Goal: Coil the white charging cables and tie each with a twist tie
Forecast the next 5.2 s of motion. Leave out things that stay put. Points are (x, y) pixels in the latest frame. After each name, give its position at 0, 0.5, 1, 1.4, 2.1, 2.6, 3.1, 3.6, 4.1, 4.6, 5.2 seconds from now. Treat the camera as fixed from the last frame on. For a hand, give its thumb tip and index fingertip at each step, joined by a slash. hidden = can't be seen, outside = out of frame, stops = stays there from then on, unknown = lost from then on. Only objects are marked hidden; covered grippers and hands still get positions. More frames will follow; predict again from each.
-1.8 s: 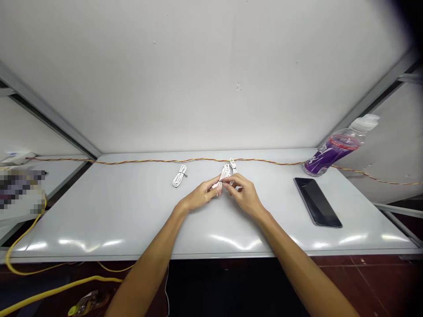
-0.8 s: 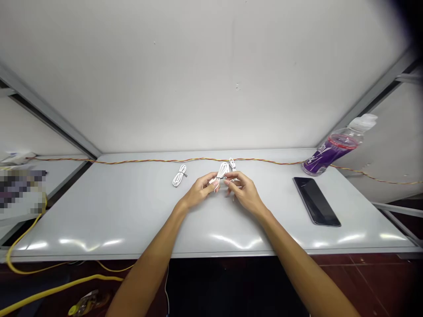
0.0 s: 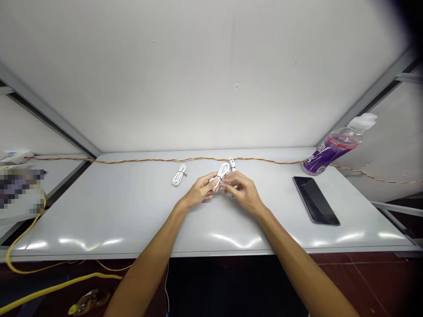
white charging cable: (221, 176) (224, 173) (222, 176) (222, 178) (222, 176) (220, 178) (220, 177) (220, 173) (224, 174) (222, 178) (214, 172)
black twist tie: (220, 179) (222, 178) (221, 179) (222, 181) (222, 181) hidden hidden hidden hidden hidden (252, 175)
left hand: (220, 180)/(226, 178) (222, 182)/(226, 173) (221, 182)/(228, 178) (220, 181)/(227, 175) (222, 178)/(221, 184) (222, 179)/(222, 184) (221, 179)/(221, 180) (220, 176)/(220, 177) (222, 176)/(221, 181) (220, 176)/(223, 184) (214, 172)/(219, 172)
right hand: (225, 185)/(223, 184) (226, 181)/(226, 181) (226, 183)/(225, 184) (230, 182)/(225, 183) (226, 183)/(225, 184) (230, 182)/(222, 183) (227, 182)/(221, 183) (226, 179)/(220, 184) (224, 183)/(224, 184) (234, 174)/(233, 175) (259, 177)/(258, 178)

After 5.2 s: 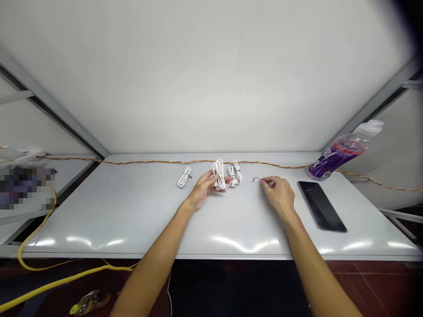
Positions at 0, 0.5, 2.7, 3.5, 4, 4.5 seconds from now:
white charging cable: (219, 174) (233, 188) (202, 216) (221, 217) stops
left hand: (220, 174)/(224, 174) (233, 185)/(238, 189) (115, 174)/(124, 169) (157, 189)/(157, 178) (169, 192)/(167, 185) (180, 194)/(176, 184)
right hand: (264, 181)/(262, 181) (234, 192)/(229, 184) (320, 172)/(323, 165) (302, 201)/(302, 198) (283, 210)/(279, 205) (279, 207)/(282, 214)

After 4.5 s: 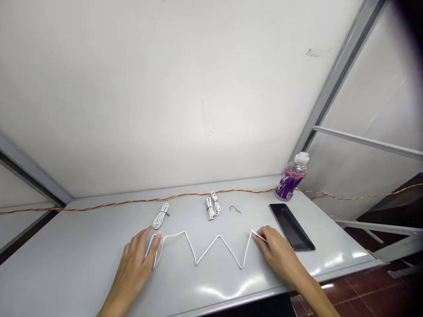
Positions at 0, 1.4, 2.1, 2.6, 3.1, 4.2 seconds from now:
white charging cable: (200, 260) (214, 226) (219, 228) (214, 228) (217, 228) (219, 237)
left hand: (158, 238)/(154, 227) (215, 240)/(222, 229) (214, 239)/(221, 226) (211, 235)/(214, 227) (212, 236)/(214, 227) (202, 226)/(202, 227)
right hand: (258, 236)/(262, 243) (239, 217)/(237, 212) (234, 219)/(232, 219) (231, 221)/(234, 228) (227, 221)/(222, 220) (229, 219)/(223, 225)

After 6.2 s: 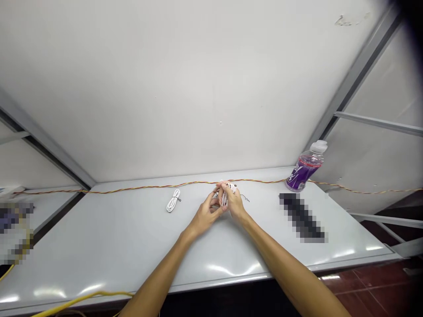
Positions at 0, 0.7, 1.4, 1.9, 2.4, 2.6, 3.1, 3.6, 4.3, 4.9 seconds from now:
white charging cable: (223, 197) (219, 205) (208, 202) (215, 203) (212, 202) (212, 199) (212, 195) (216, 204) (219, 209) (218, 202)
black twist tie: (245, 196) (245, 196) (241, 196) (216, 197) (212, 200) (212, 200) (212, 202) (211, 210) hidden hidden
left hand: (226, 207)/(222, 189) (224, 211)/(224, 212) (214, 199)/(215, 203) (223, 209)/(223, 207) (212, 196)/(218, 204) (208, 194)/(215, 203) (209, 195)/(212, 206) (210, 201)/(215, 215) (212, 204)/(210, 212) (211, 199)/(217, 200)
right hand: (223, 183)/(218, 187) (215, 197)/(211, 201) (242, 195)/(247, 198) (219, 197)/(219, 200) (218, 202)/(213, 202) (219, 201)/(214, 201) (216, 203)/(222, 198) (217, 211)/(209, 196) (216, 214)/(214, 213) (218, 207)/(214, 210)

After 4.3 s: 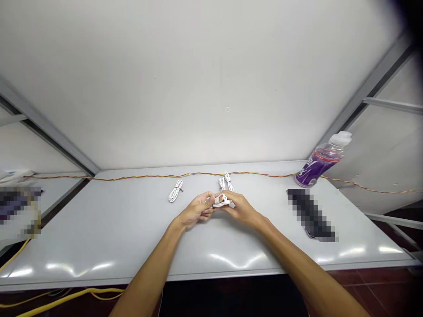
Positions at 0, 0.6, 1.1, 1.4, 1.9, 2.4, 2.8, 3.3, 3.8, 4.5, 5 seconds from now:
white charging cable: (222, 202) (221, 195) (216, 194) (217, 193) (217, 191) (219, 186) (217, 188) (220, 196) (214, 199) (216, 192) (217, 192)
black twist tie: hidden hidden hidden hidden hidden hidden hidden hidden (215, 199) (218, 189) (207, 190)
left hand: (215, 197)/(213, 204) (214, 192)/(220, 193) (217, 195)/(218, 191) (215, 194)/(219, 192) (214, 192)/(217, 190) (214, 191)/(217, 194) (216, 194)/(218, 191) (215, 197)/(219, 192) (216, 195)/(217, 187) (207, 189)/(213, 189) (218, 196)/(218, 196)
right hand: (219, 207)/(216, 206) (221, 200)/(217, 202) (221, 197)/(218, 200) (222, 197)/(217, 198) (218, 195)/(215, 196) (221, 195)/(217, 197) (221, 195)/(220, 202) (222, 196)/(221, 204) (222, 202)/(217, 205) (224, 193)/(221, 199) (222, 196)/(220, 205)

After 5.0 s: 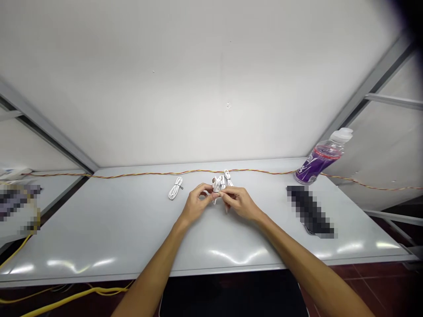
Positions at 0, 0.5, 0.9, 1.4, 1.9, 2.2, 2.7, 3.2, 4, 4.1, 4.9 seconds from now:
white charging cable: (217, 189) (186, 182) (190, 185) stops
black twist tie: (207, 188) (198, 188) (193, 189) stops
white charging cable: (222, 182) (222, 182) (222, 184) (217, 184) (216, 184) (219, 184) (222, 185) (217, 189) (217, 189) (220, 190) (229, 179)
black twist tie: hidden (223, 185) (222, 185) (217, 185) (218, 189) (218, 188) (223, 186) (219, 190) (198, 181) (196, 182) (219, 203)
left hand: (218, 193)/(218, 193) (189, 184)/(186, 177) (190, 186)/(188, 192) (215, 190)/(213, 188) (213, 192)/(217, 196) (214, 193)/(215, 189) (209, 187)/(209, 189) (218, 194)/(220, 195) (196, 183)/(198, 189) (197, 185)/(197, 193) (224, 210)/(218, 213)
right hand: (222, 194)/(220, 202) (230, 185)/(225, 185) (223, 193)/(228, 190) (224, 192)/(225, 192) (220, 194)/(219, 187) (221, 193)/(219, 190) (224, 190)/(221, 185) (221, 194)/(217, 189) (226, 191)/(220, 189) (227, 191)/(224, 189) (234, 182)/(235, 182)

